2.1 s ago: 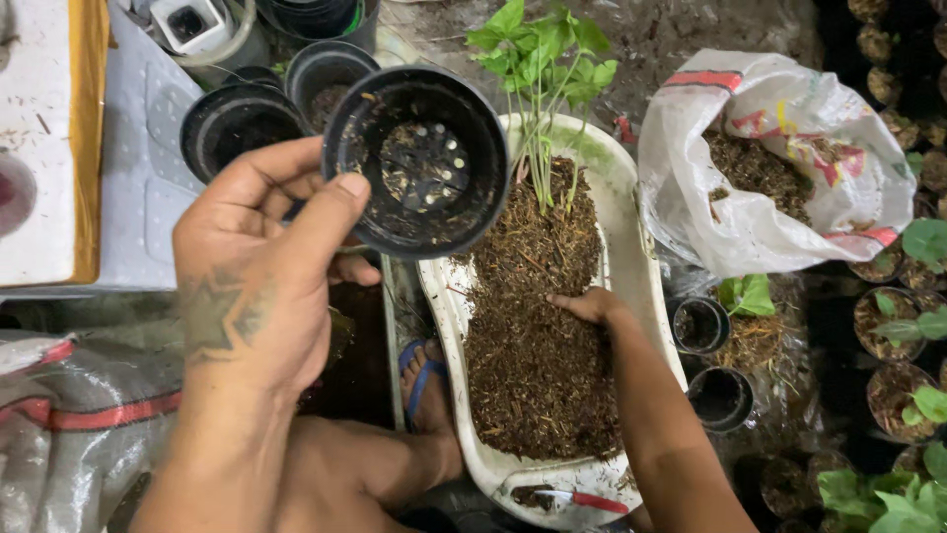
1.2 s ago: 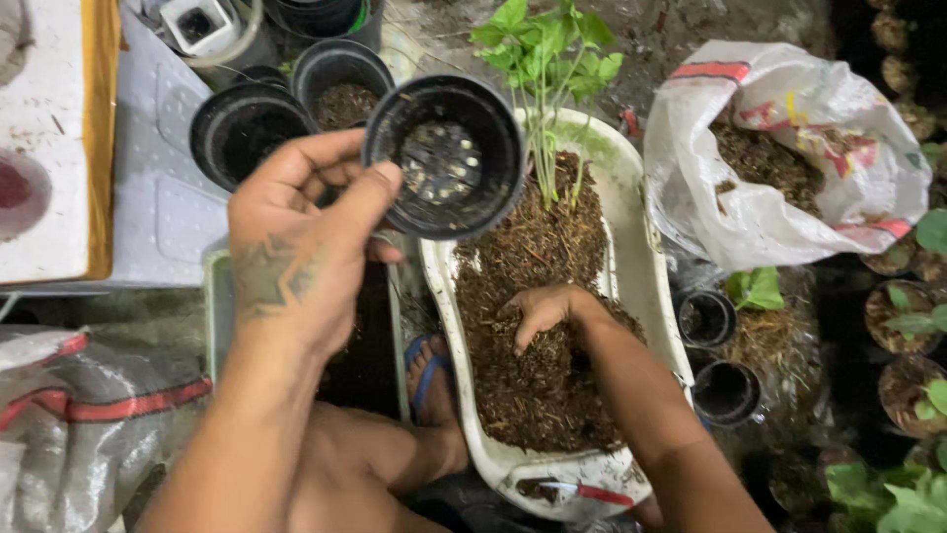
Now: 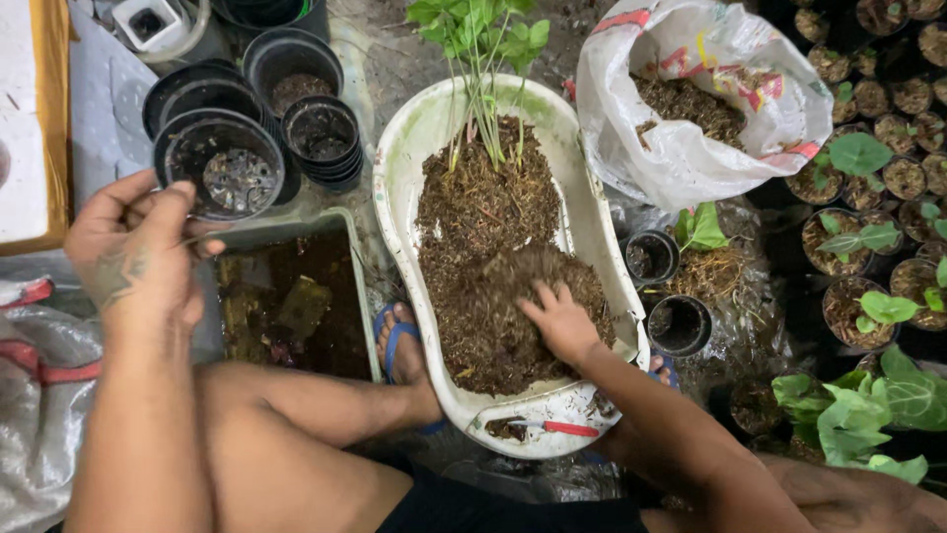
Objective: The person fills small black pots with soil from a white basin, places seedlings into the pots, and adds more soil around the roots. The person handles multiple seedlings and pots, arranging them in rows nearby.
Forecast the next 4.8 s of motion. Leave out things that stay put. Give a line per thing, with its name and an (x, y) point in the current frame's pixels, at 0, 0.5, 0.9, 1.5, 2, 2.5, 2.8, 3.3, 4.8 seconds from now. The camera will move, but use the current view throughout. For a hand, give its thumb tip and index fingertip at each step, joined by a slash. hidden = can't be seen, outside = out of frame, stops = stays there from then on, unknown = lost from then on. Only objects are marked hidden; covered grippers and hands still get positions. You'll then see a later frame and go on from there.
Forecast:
small black plastic pot: (220, 166) (361, 224) (419, 168) (522, 211) (518, 211) (502, 218) (494, 228) (503, 263) (523, 310)
left hand: (182, 188)/(162, 174) (328, 229)/(314, 212) (368, 157)/(358, 133) (488, 209)/(475, 193) (492, 211)/(483, 202) (478, 216)/(467, 207) (473, 224)/(463, 217) (484, 256)/(475, 247) (507, 299)/(490, 286)
right hand: (556, 328)/(516, 300) (516, 326)/(535, 281) (514, 337)/(512, 313) (507, 377)/(491, 331) (542, 289)/(545, 284) (563, 359)/(557, 313) (539, 292)/(544, 267) (550, 340)/(537, 313) (529, 290)/(543, 283)

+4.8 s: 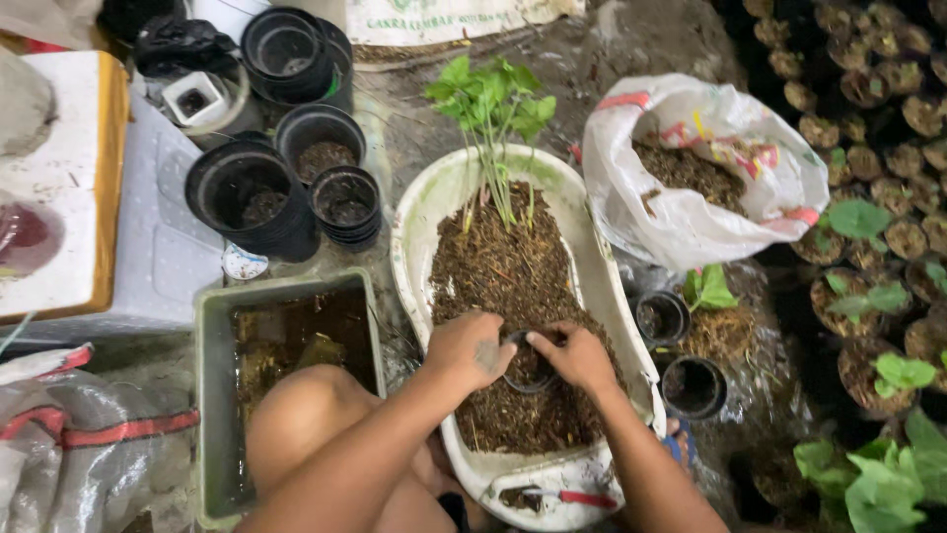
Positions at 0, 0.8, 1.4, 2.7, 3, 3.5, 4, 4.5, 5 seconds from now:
two-leaf seedling: hidden (479, 166) (531, 119) (477, 225) (475, 216) (566, 260) (563, 263) (558, 312) (511, 297)
left hand: (510, 350)/(493, 338) (474, 283)/(457, 253) (490, 247)/(483, 218) (496, 285)/(498, 284) (501, 278)/(502, 276) (528, 329)/(525, 326) (540, 333)/(535, 331) (514, 355)/(520, 354) (515, 349)/(514, 339)
right hand: (533, 340)/(547, 333) (468, 237)/(485, 234) (497, 248)/(504, 241) (516, 358)/(512, 357) (523, 358)/(525, 344) (604, 325)/(606, 315) (569, 334)/(568, 322) (547, 346)/(545, 321) (562, 383)/(578, 339)

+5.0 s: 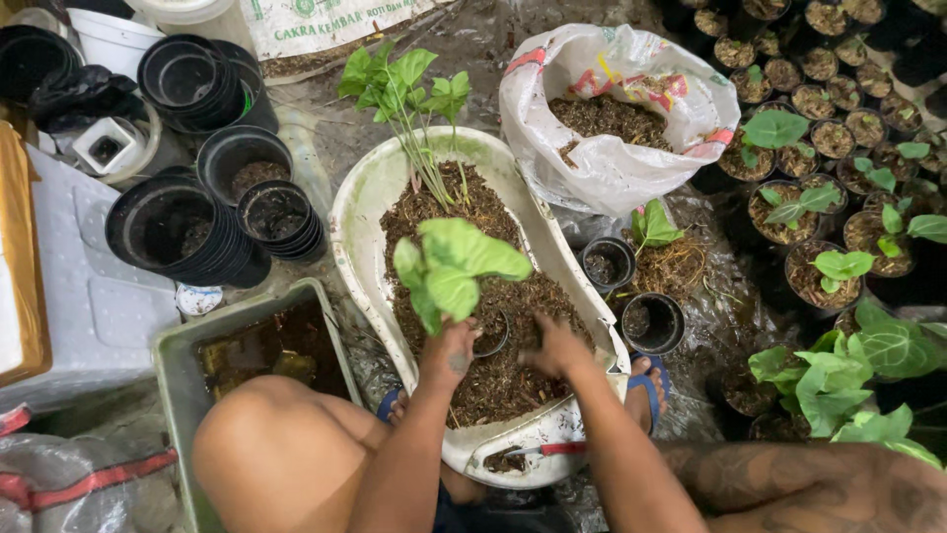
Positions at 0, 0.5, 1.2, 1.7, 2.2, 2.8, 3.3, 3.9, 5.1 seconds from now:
two-leaf seedling: (462, 284) (466, 271) (495, 314) (513, 292) (504, 284) (502, 282) (498, 278) (488, 276) (482, 269)
left hand: (474, 334)/(472, 324) (477, 335)/(475, 330) (477, 342)/(478, 327) (480, 338)/(480, 334) (478, 336)/(478, 315) (477, 339)/(478, 325) (479, 335)/(480, 329) (469, 312)/(475, 309) (467, 327)/(469, 324)
right hand: (525, 358)/(535, 313) (519, 358)/(524, 331) (490, 332)/(473, 295) (484, 325)/(484, 316) (525, 307)/(513, 280) (527, 375)/(527, 342) (519, 350)/(507, 305) (508, 346)/(496, 335) (519, 328)/(530, 305)

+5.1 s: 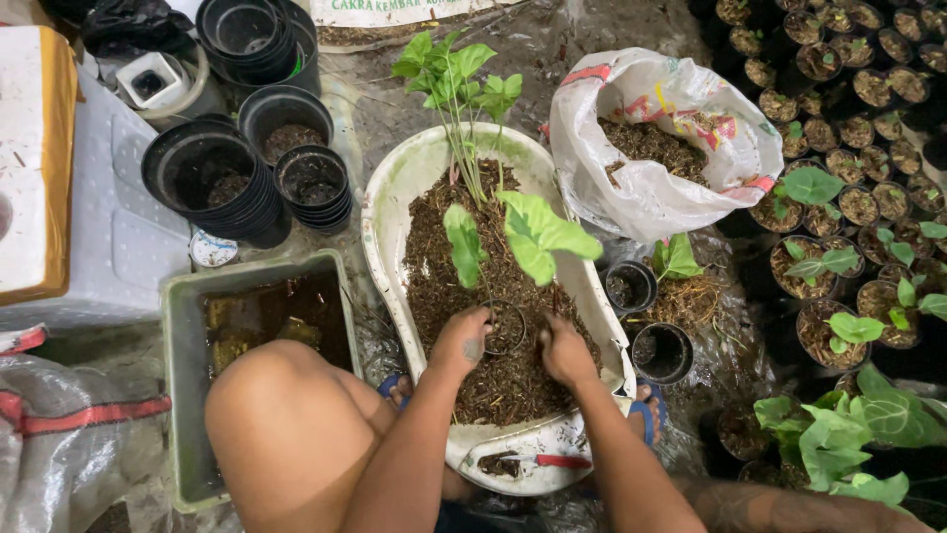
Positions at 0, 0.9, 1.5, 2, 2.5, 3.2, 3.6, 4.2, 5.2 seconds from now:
two-leaf seedling: (507, 266) (543, 285) (549, 279) (534, 271) (518, 267) (522, 269) (539, 263) (529, 261) (526, 280)
left hand: (485, 321)/(487, 318) (490, 336)/(503, 323) (493, 331)/(500, 324) (491, 326)/(493, 319) (478, 330)/(470, 312) (496, 333)/(499, 320) (490, 323)/(498, 317) (509, 347)/(482, 317) (490, 344)/(482, 308)
right hand: (536, 330)/(548, 310) (525, 309)/(517, 289) (513, 314)/(510, 308) (530, 338)/(521, 306) (535, 354)/(538, 333) (535, 346)/(513, 306) (520, 350)/(508, 334) (524, 343)/(535, 318) (543, 336)/(546, 317)

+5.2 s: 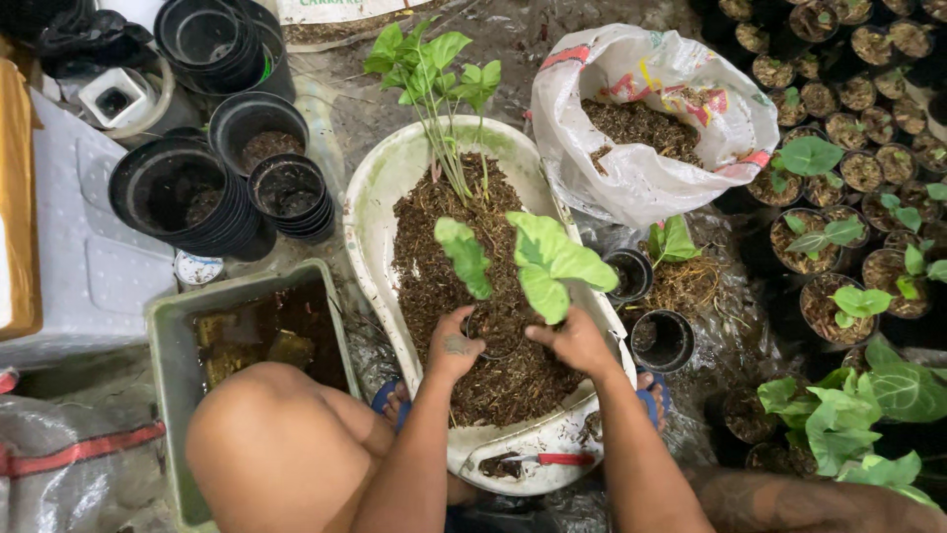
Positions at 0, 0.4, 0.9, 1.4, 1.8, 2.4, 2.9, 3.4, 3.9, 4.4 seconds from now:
small black plastic pot: (499, 332) (497, 335) (497, 341) (500, 332) (493, 331) (503, 345) (506, 356) (503, 343) (499, 333) (501, 334)
two-leaf seedling: (513, 275) (524, 272) (542, 297) (541, 277) (512, 271) (555, 277) (578, 319) (567, 278) (509, 226) (510, 254)
left hand: (480, 344)/(470, 307) (486, 318)/(480, 322) (486, 333)/(474, 317) (489, 311)/(480, 311) (478, 306)/(473, 303) (479, 336)/(474, 324) (486, 338)/(492, 331) (481, 330)/(482, 317) (479, 313)/(479, 312) (490, 317)/(482, 299)
right hand: (531, 334)/(534, 314) (512, 314)/(515, 316) (501, 327)/(506, 325) (538, 311)/(547, 288) (517, 384)/(523, 344) (523, 343)/(532, 312) (518, 332)/(511, 298) (517, 314)/(508, 299) (519, 304)/(514, 310) (516, 317)/(516, 311)

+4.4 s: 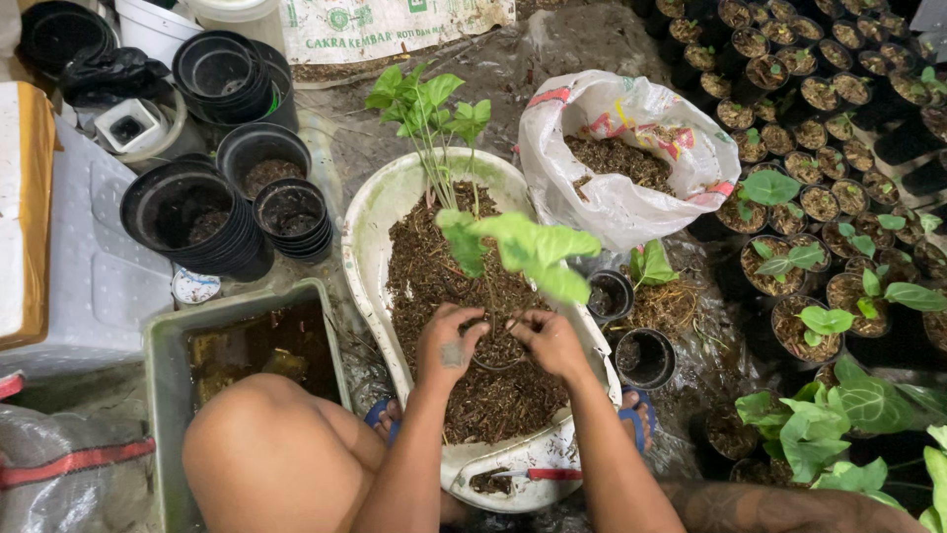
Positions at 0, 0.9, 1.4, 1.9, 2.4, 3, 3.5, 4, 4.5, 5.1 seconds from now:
small black plastic pot: (499, 343) (500, 351) (503, 362) (487, 335) (491, 347) (492, 336) (492, 334) (494, 334) (484, 346) (496, 338)
two-leaf seedling: (506, 269) (502, 280) (521, 295) (474, 251) (545, 279) (482, 276) (503, 270) (511, 265) (492, 259) (515, 270)
left hand: (488, 328)/(480, 311) (493, 331)/(482, 323) (495, 328)/(488, 339) (463, 305)/(464, 321) (485, 336)/(475, 329) (470, 342)/(463, 328) (470, 336)/(467, 328) (477, 342)/(466, 330) (473, 343)/(467, 329) (465, 333)/(467, 316)
right hand: (512, 329)/(512, 324) (506, 330)/(508, 321) (502, 329)/(506, 326) (517, 311)/(512, 313) (499, 346)/(501, 338) (519, 357)/(517, 332) (532, 369)/(526, 355) (524, 351)/(503, 322) (492, 353)/(481, 330) (525, 338)/(537, 317)

